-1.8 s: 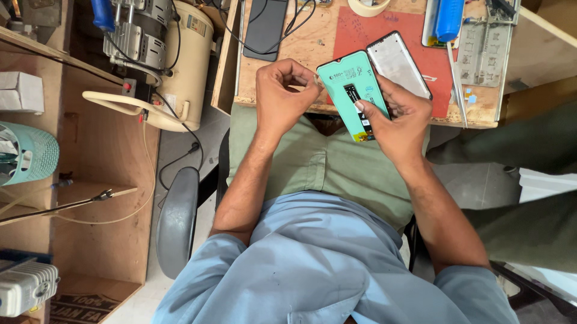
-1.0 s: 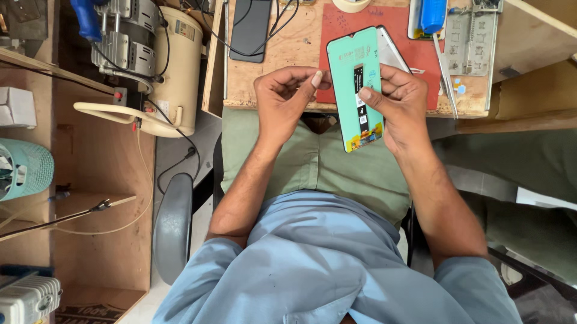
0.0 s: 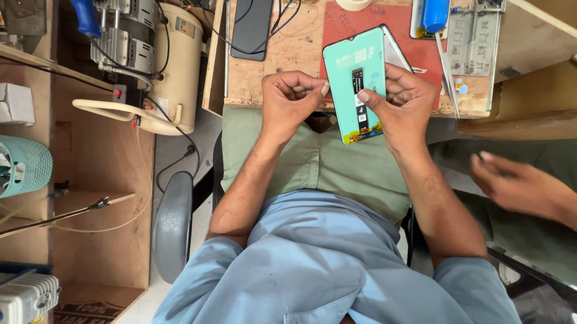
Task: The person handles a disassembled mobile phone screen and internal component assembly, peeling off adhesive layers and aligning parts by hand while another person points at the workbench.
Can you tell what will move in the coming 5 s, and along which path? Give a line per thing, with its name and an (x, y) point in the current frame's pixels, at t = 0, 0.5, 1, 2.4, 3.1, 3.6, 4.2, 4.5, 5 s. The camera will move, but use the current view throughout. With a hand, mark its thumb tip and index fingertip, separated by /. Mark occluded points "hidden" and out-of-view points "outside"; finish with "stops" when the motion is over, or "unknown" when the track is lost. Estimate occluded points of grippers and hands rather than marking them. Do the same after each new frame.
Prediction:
phone screen with mint-green backing: (357, 86) (351, 87) (349, 88) (350, 85) (350, 87) (345, 88) (333, 97) (335, 99) (338, 101)
left hand: (324, 86)/(327, 84) (320, 83)/(320, 85) (316, 86)/(312, 89) (320, 80)/(319, 80) (315, 80)/(315, 80) (323, 78)/(327, 64) (337, 88)/(340, 82) (343, 93)/(345, 86) (349, 98)/(349, 92)
right hand: (358, 92)/(369, 63) (355, 93)/(367, 63) (353, 95)/(365, 65) (355, 92)/(368, 63) (355, 93)/(367, 64) (351, 95)/(373, 60) (365, 94)/(365, 83) (370, 92)/(370, 81) (371, 94)/(371, 89)

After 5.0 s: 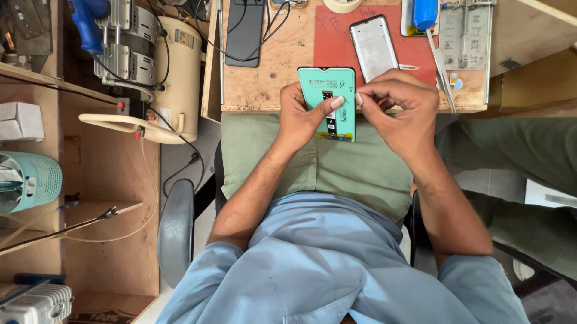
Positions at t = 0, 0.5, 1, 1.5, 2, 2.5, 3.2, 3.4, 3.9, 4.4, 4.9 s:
phone screen with mint-green backing: (330, 102) (333, 97) (332, 97) (325, 99) (321, 99) (318, 98) (311, 99) (313, 99) (314, 101) (312, 102) (309, 98)
left hand: (340, 99)/(340, 92) (344, 92)/(340, 86) (343, 94)/(340, 89) (336, 91)/(334, 86) (330, 89)/(330, 84) (327, 87)/(326, 82) (323, 88)/(320, 83) (324, 90)/(321, 88) (325, 89)/(320, 87) (323, 92)/(320, 87) (319, 88)/(316, 81)
right hand: (361, 94)/(361, 88) (360, 87)/(367, 87) (362, 90)/(368, 87) (378, 94)/(380, 98) (367, 84)/(365, 88) (348, 99)/(347, 95) (340, 103)/(344, 103) (341, 105)/(349, 101) (343, 103)/(350, 100) (346, 108)/(350, 106) (369, 88)/(369, 101)

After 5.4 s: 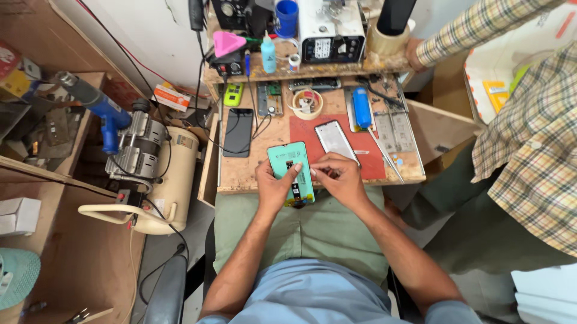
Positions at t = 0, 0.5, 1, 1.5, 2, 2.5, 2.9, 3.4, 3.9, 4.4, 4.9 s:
right hand: (311, 168)/(309, 164) (312, 172)/(315, 170) (316, 171)/(320, 168) (319, 165)/(320, 165) (312, 168)/(314, 168) (315, 170)/(316, 170) (316, 166)/(320, 166) (323, 158)/(323, 162) (316, 164)/(314, 160) (319, 167)/(322, 166) (324, 167)/(325, 168)

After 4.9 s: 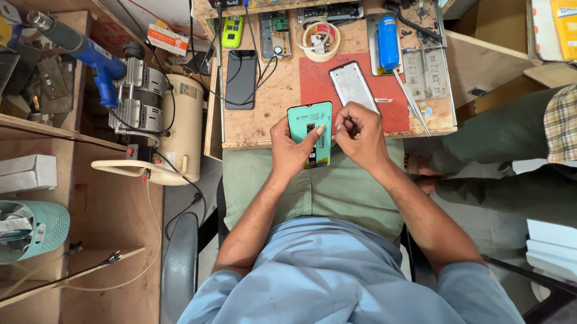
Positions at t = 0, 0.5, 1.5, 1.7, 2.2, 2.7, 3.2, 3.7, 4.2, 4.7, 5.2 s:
phone screen with mint-green backing: (310, 132) (302, 133) (307, 131) (307, 131) (291, 128) (287, 127) (291, 127) stops
left hand: (321, 127)/(315, 122) (310, 123)/(304, 115) (317, 126)/(311, 120) (318, 126)/(312, 120) (293, 115)/(285, 108) (284, 114)/(278, 112) (294, 118)/(283, 108) (299, 120)/(291, 112) (295, 119)/(283, 109) (289, 121)/(278, 115) (295, 122)/(283, 116)
right hand: (340, 125)/(341, 126) (350, 123)/(349, 130) (330, 129)/(335, 128) (331, 129)/(337, 128) (335, 120)/(342, 127) (328, 130)/(326, 130) (321, 134)/(319, 132) (323, 135)/(321, 135) (324, 137)/(322, 136) (323, 134)/(322, 132) (330, 138)/(328, 134)

